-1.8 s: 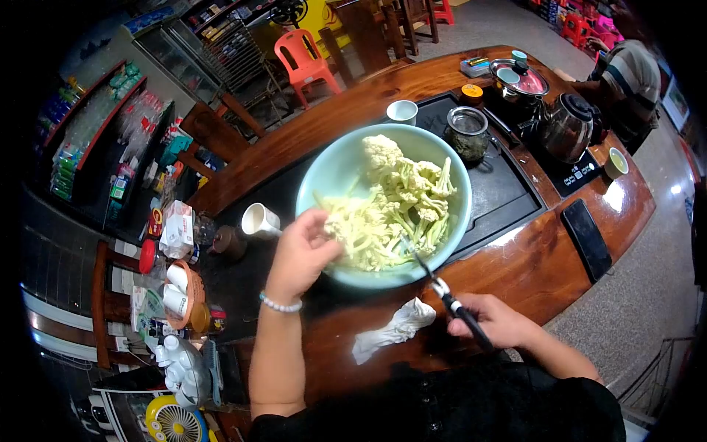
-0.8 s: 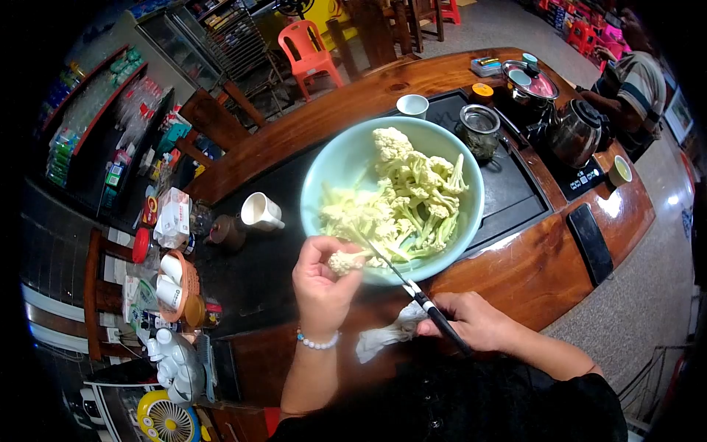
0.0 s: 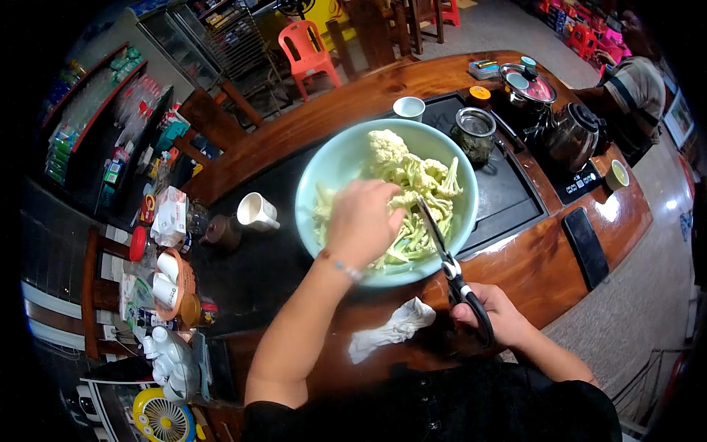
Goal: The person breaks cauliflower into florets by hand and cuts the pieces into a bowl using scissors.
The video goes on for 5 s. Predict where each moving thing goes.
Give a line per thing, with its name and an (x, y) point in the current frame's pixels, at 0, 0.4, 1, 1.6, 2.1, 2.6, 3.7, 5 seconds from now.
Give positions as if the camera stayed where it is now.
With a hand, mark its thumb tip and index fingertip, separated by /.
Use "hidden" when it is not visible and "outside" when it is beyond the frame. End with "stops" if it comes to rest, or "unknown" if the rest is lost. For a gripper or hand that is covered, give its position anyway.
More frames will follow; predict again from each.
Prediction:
black and white kitchen scissors: (451, 266) (478, 261) (463, 270) (473, 262) (480, 259) (439, 291) (461, 273) (413, 293)
thin cauliflower stalk piece: hidden hidden hidden hidden (423, 220) (377, 227) hidden hidden
left hand: (397, 214)/(393, 192) (378, 218)/(381, 207) (304, 224)/(320, 208) (392, 222)/(385, 220) (421, 229)/(417, 224) (355, 224)/(365, 207) (434, 226)/(416, 224) (320, 231)/(318, 212)
right hand: (450, 312)/(458, 318) (474, 302)/(480, 309) (462, 312)/(471, 316) (468, 304)/(478, 310) (476, 299)/(486, 306) (447, 330)/(444, 325) (462, 316)/(458, 312) (425, 337)/(415, 323)

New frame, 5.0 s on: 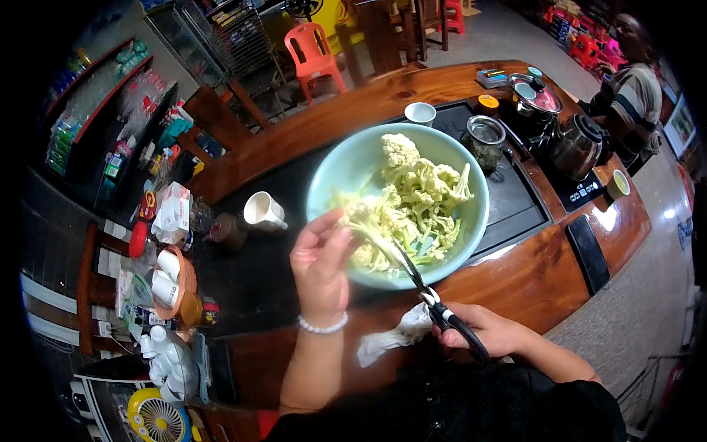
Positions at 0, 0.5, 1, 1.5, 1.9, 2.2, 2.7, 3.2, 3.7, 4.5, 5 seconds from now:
black and white kitchen scissors: (428, 295) (422, 296) (422, 296) (421, 297) (420, 299) (417, 299) (420, 295) (419, 295) (421, 293) (422, 288) (417, 282)
left hand: (338, 232)/(337, 212) (336, 234)/(334, 215) (331, 234)/(328, 213) (337, 235)/(334, 215) (339, 236)/(335, 218) (338, 236)/(335, 218) (341, 235)/(340, 218) (354, 239)/(346, 219) (356, 240)/(349, 221) (358, 241)/(353, 227) (355, 240)/(350, 227)
right hand: (440, 338)/(427, 326) (432, 341)/(421, 320) (431, 343)/(420, 322) (429, 344)/(418, 319) (428, 341)/(419, 324) (426, 340)/(419, 329) (426, 338)/(420, 322) (426, 340)/(422, 320) (426, 336)/(422, 319) (423, 329)/(426, 318) (417, 318)/(431, 318)

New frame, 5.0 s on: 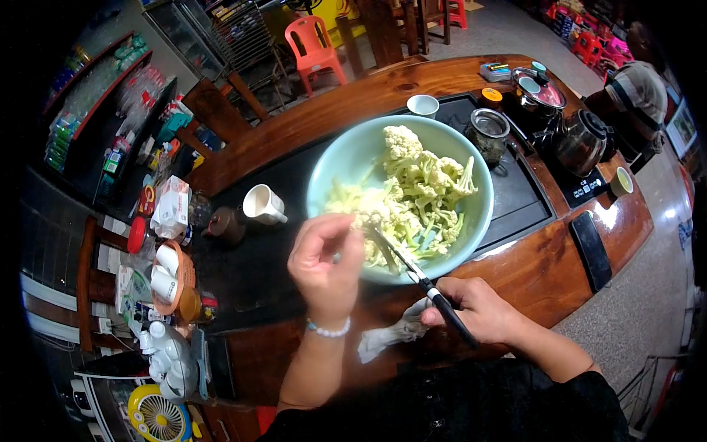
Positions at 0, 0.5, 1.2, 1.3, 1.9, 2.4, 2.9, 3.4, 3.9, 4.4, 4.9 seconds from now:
black and white kitchen scissors: (420, 277) (426, 269) (496, 269) (496, 269) (491, 273) (483, 277) (442, 287) (430, 284) (434, 286) (428, 280) (424, 278)
long-stemmed cauliflower floret: (372, 228) (333, 221) hidden hidden hidden hidden hidden hidden hidden hidden hidden
branched cauliflower floret: hidden hidden hidden hidden (415, 179) (392, 207) (397, 225) (380, 224) (381, 227) (373, 226) (370, 224)
left hand: (356, 234)/(352, 220) (321, 219)/(317, 202) (414, 190)/(412, 156) (429, 182)/(435, 144) (419, 192)/(424, 161) (382, 208)/(388, 186) (388, 233)/(375, 219) (371, 236)/(356, 225) (374, 244)/(359, 232) (367, 238)/(353, 227) (362, 236)/(351, 225)
right hand: (420, 315)/(434, 315) (430, 310)/(426, 310) (495, 305)/(492, 312) (495, 306)/(493, 313) (491, 312)/(493, 318) (485, 316)/(484, 318) (450, 331)/(447, 320) (438, 327)/(431, 316) (442, 331)/(448, 317) (435, 325)/(450, 315) (432, 322)/(447, 315)

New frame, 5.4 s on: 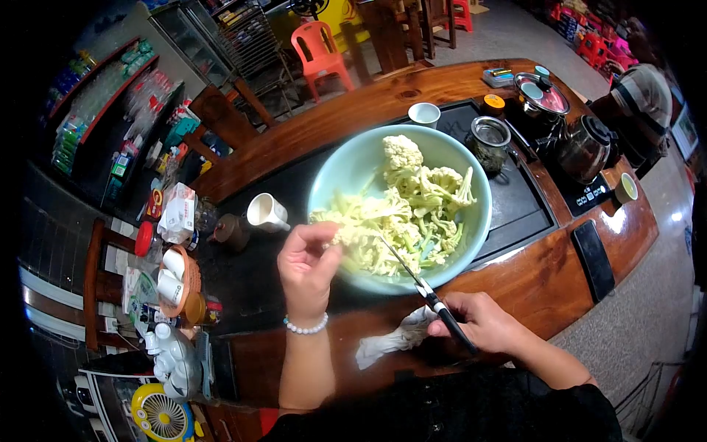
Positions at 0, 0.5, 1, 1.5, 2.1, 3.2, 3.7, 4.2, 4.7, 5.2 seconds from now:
black and white kitchen scissors: (424, 288) (443, 272) (460, 227) (463, 220) (492, 223) (465, 297) (440, 310) (432, 312) (426, 310) (424, 307)
branched cauliflower floret: (351, 235) (361, 235) (410, 274) (367, 250) hidden hidden hidden hidden hidden hidden
cauliflower floret with pale stalk: (465, 189) (465, 189) (465, 189) (465, 189) (465, 189) (383, 216) (354, 236) (367, 239) stops
left hand: (338, 248)/(332, 236) (348, 247)/(342, 230) (388, 281)/(391, 262) (353, 256)/(351, 237) (399, 258)/(403, 251) (381, 237)/(380, 215) (358, 249)/(351, 223) (362, 250)/(352, 222) (369, 257)/(352, 226) (368, 258)/(350, 230)
right hand: (429, 329)/(442, 325) (434, 326)/(436, 310) (416, 294)/(425, 274) (422, 285)/(429, 273) (459, 275)/(457, 272) (454, 345)/(457, 334) (440, 357)/(449, 336) (436, 358)/(437, 333) (431, 354)/(425, 333) (432, 355)/(424, 330)

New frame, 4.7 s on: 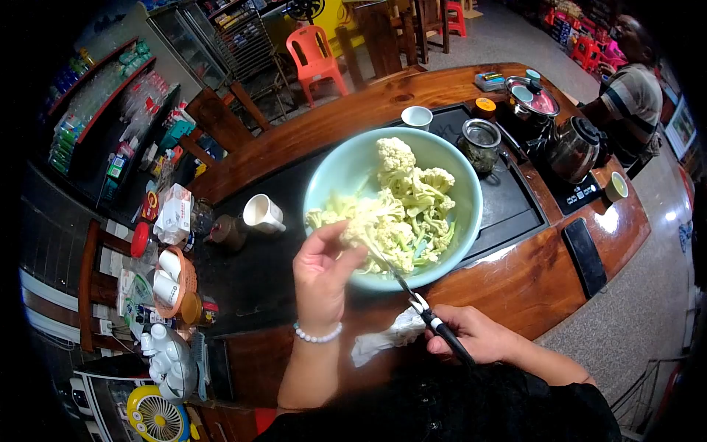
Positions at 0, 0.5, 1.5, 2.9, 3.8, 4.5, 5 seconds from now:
black and white kitchen scissors: (420, 304) (418, 301) (418, 298) (410, 290) (408, 290) (446, 291) (484, 278)
left hand: (364, 252)/(348, 222) (364, 252)/(346, 226) (359, 252)/(341, 222) (347, 242)/(343, 223) (340, 240)/(343, 228) (385, 222)/(387, 207) (419, 196)/(413, 181)
right hand: (426, 347)/(420, 328) (427, 347)/(419, 324) (425, 343)/(419, 324) (417, 333)/(432, 323) (417, 326)/(416, 328) (456, 321)/(453, 340) (489, 308)/(481, 329)

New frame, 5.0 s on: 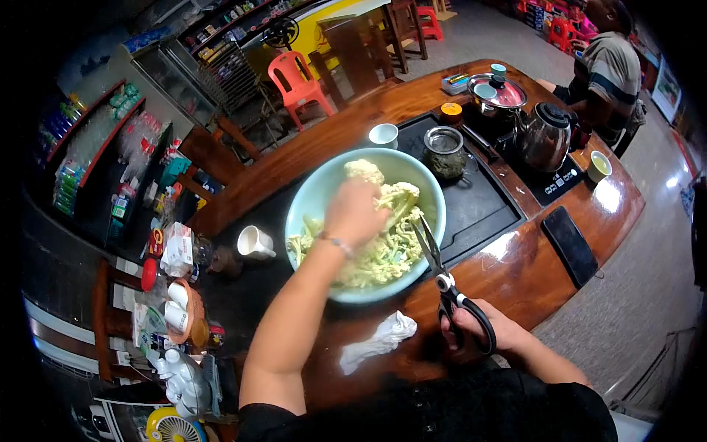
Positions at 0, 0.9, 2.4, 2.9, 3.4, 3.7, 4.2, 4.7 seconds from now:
black and white kitchen scissors: (445, 283) (472, 271) (411, 308) (390, 307) (389, 310) (388, 310) (392, 304) (386, 307)
large long-stalked cauliflower floret: (402, 199) (402, 199) (324, 244) (310, 251) (309, 254) (306, 255) (318, 255) (320, 252)
left hand: (382, 212)/(377, 199) (365, 196)/(367, 193) (310, 248)/(300, 228) (295, 255)/(285, 238) (302, 259)/(284, 243) (296, 259)/(280, 243) (313, 260)/(295, 246) (315, 260)/(297, 248)
right hand: (450, 312)/(449, 331) (474, 303)/(467, 319) (413, 349)/(424, 334) (391, 348)/(401, 329) (391, 351)/(404, 329) (389, 352)/(407, 334) (392, 348)/(414, 328) (385, 347)/(396, 326)

